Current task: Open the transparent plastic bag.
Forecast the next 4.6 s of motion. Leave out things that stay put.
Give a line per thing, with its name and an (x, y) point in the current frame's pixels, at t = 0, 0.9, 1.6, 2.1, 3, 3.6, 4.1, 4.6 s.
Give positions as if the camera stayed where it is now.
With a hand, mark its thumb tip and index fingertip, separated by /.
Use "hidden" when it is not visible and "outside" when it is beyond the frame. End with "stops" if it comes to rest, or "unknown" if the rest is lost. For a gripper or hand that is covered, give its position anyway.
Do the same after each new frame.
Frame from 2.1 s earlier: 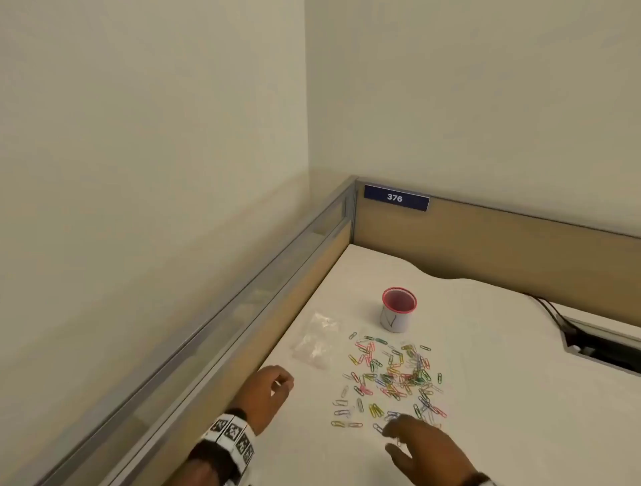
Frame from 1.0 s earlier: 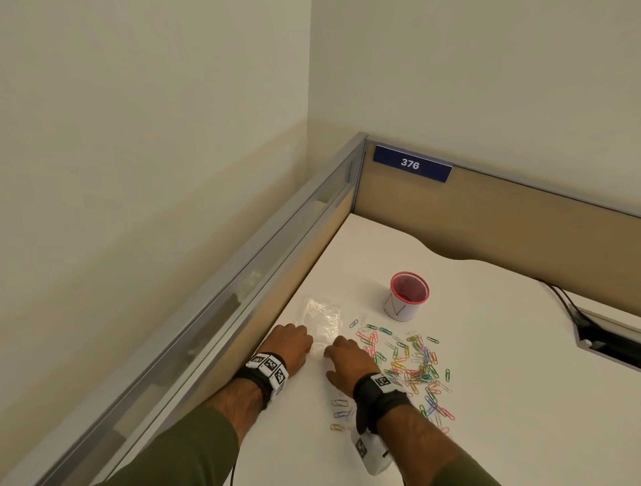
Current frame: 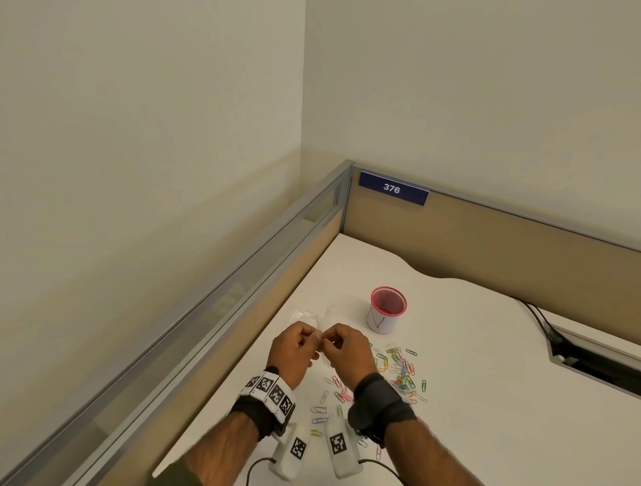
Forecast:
small transparent plastic bag: (322, 335) (331, 350) (330, 337) (336, 344) (340, 354) (326, 337) (327, 342) (332, 346)
left hand: (317, 333)/(319, 336) (327, 335)/(328, 343) (328, 333)/(327, 344) (328, 338)/(321, 345) (351, 397)/(344, 320) (338, 351)/(330, 326) (334, 346)/(329, 320) (336, 359)/(330, 330)
right hand: (323, 337)/(320, 340) (334, 343)/(335, 348) (332, 336)/(333, 343) (343, 337)/(348, 337) (351, 345)/(337, 343) (335, 319)/(338, 320) (326, 327)/(327, 335) (320, 345)/(323, 339)

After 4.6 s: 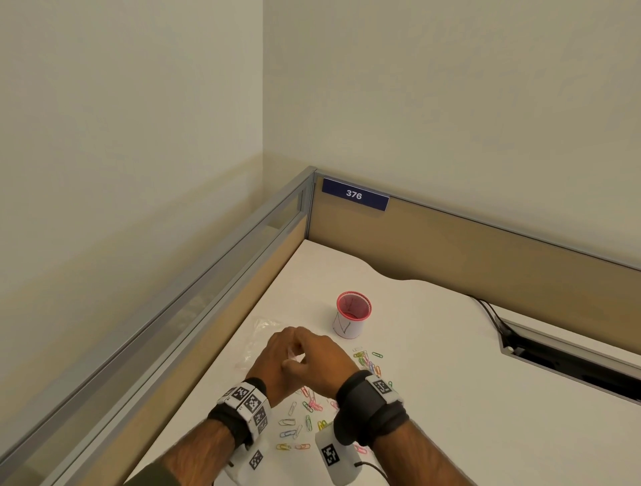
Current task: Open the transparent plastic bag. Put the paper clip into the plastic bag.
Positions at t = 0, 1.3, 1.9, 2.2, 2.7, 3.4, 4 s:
small transparent plastic bag: (297, 357) (284, 342) (281, 344) (287, 345) (299, 344) (312, 346) (294, 347)
small pinch of paper clips: hidden hidden hidden (353, 383) (369, 369) (317, 327) hidden
left hand: (302, 370)/(296, 339) (297, 358)/(284, 329) (296, 361)/(281, 333) (302, 361)/(287, 333) (314, 359)/(300, 330) (327, 358)/(317, 332) (307, 361)/(297, 340)
right hand: (284, 357)/(287, 351) (385, 363)/(381, 354) (370, 385)/(371, 368) (353, 397)/(352, 377) (370, 369)/(367, 368) (319, 327)/(316, 321) (397, 411)/(396, 404)

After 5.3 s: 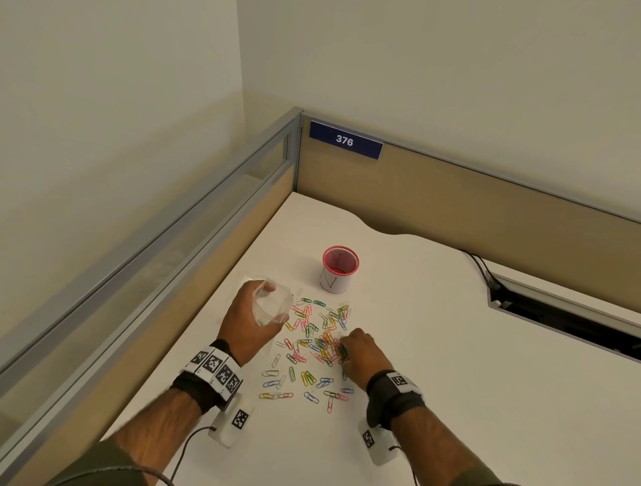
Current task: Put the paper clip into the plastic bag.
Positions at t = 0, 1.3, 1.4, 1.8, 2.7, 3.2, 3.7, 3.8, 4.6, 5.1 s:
small transparent plastic bag: (271, 304) (296, 304) (292, 304) (280, 300) (254, 282) (256, 294) (255, 297) (257, 298) (273, 299) (277, 302)
small pinch of paper clips: (343, 351) (303, 291) (300, 291) hidden hidden hidden hidden hidden hidden hidden
left hand: (285, 317)/(272, 290) (309, 318)/(298, 291) (308, 316)/(297, 289) (292, 312)/(280, 293) (269, 293)/(256, 272) (271, 305)/(257, 282) (271, 308)/(256, 286) (274, 309)/(259, 288) (292, 311)/(276, 288) (293, 314)/(279, 292)
right hand: (342, 361)/(339, 343) (314, 285)/(306, 282) (306, 289)/(297, 287) (354, 283)/(345, 281) (339, 333)/(339, 324) (274, 396)/(266, 391) (324, 411)/(312, 411) (323, 402)/(312, 403) (357, 370)/(341, 365) (345, 359)/(339, 352)

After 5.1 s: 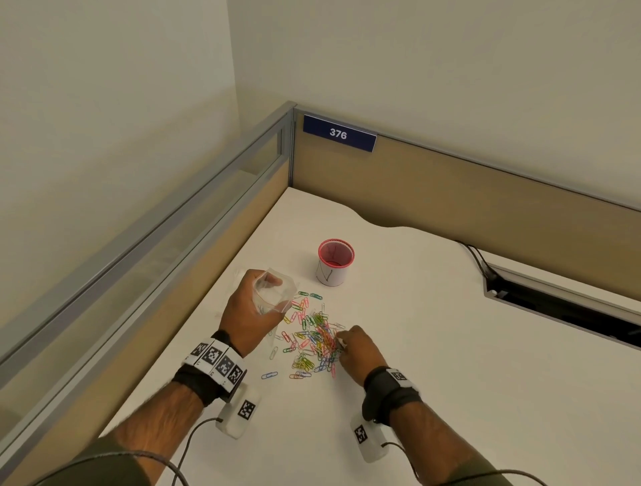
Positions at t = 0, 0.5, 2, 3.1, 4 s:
small transparent plastic bag: (272, 294) (270, 291) (273, 286) (271, 289) (288, 287)
small pinch of paper clips: hidden hidden hidden (312, 338) (306, 272)
left hand: (288, 305)/(274, 283) (286, 302)/(271, 280) (288, 297)/(275, 280) (286, 298)/(272, 280) (301, 297)/(288, 277)
right hand: (342, 350)/(336, 343) (321, 341)/(322, 335) (352, 321)/(348, 317) (313, 345)/(314, 334) (310, 271)/(306, 265)

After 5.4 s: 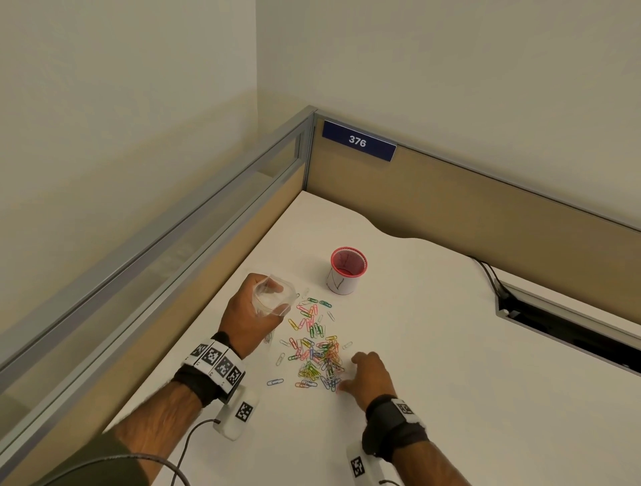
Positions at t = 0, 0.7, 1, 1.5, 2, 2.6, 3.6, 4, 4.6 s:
small transparent plastic bag: (272, 299) (277, 299) (282, 298) (293, 296) (302, 302) (293, 303) (292, 298) (299, 300) (302, 303)
small pinch of paper clips: hidden (320, 352) (329, 352) (336, 292) (307, 289) hidden hidden hidden hidden
small pinch of paper clips: hidden hidden hidden hidden hidden hidden (334, 356) (348, 319) (311, 297)
left hand: (287, 309)/(274, 289) (292, 309)/(279, 290) (295, 308)/(282, 290) (307, 309)/(295, 289) (319, 312)/(308, 288) (308, 312)/(294, 293) (308, 309)/(293, 289) (313, 313)/(300, 293) (323, 314)/(312, 290)
right hand: (340, 380)/(350, 359) (326, 363)/(318, 343) (329, 350)/(330, 347) (336, 296)/(336, 293) (309, 287)/(305, 277) (344, 370)/(348, 360) (335, 349)/(336, 352) (347, 317)/(347, 317) (308, 292)/(302, 287)

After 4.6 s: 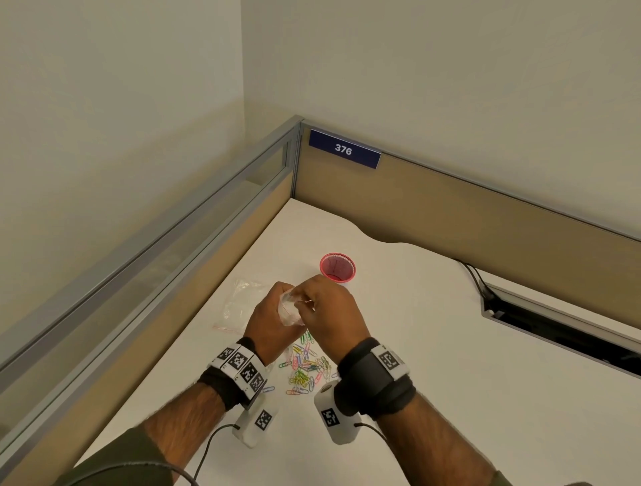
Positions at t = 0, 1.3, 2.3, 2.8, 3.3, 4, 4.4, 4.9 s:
small transparent plastic bag: (291, 309) (260, 307) (265, 306) (283, 304) (288, 307) (245, 291) (239, 290) (233, 293)
pile of colorful paper clips: (306, 366) (306, 366) (306, 366) (306, 366) (306, 366) (306, 366) (296, 355) (295, 362)
small pinch of paper clips: hidden hidden (322, 360) (332, 319) (294, 304) hidden hidden hidden
left hand: (312, 320)/(301, 296) (275, 318)/(261, 298) (280, 316)/(267, 295) (297, 315)/(284, 294) (308, 315)/(296, 292) (261, 299)/(249, 279) (254, 297)/(240, 278) (247, 301)/(233, 281)
right hand: (297, 297)/(291, 293) (303, 377)/(303, 366) (322, 355)/(321, 354) (335, 316)/(333, 313) (292, 300)/(286, 291) (321, 333)/(312, 309) (308, 337)/(304, 328) (299, 331)/(285, 299)

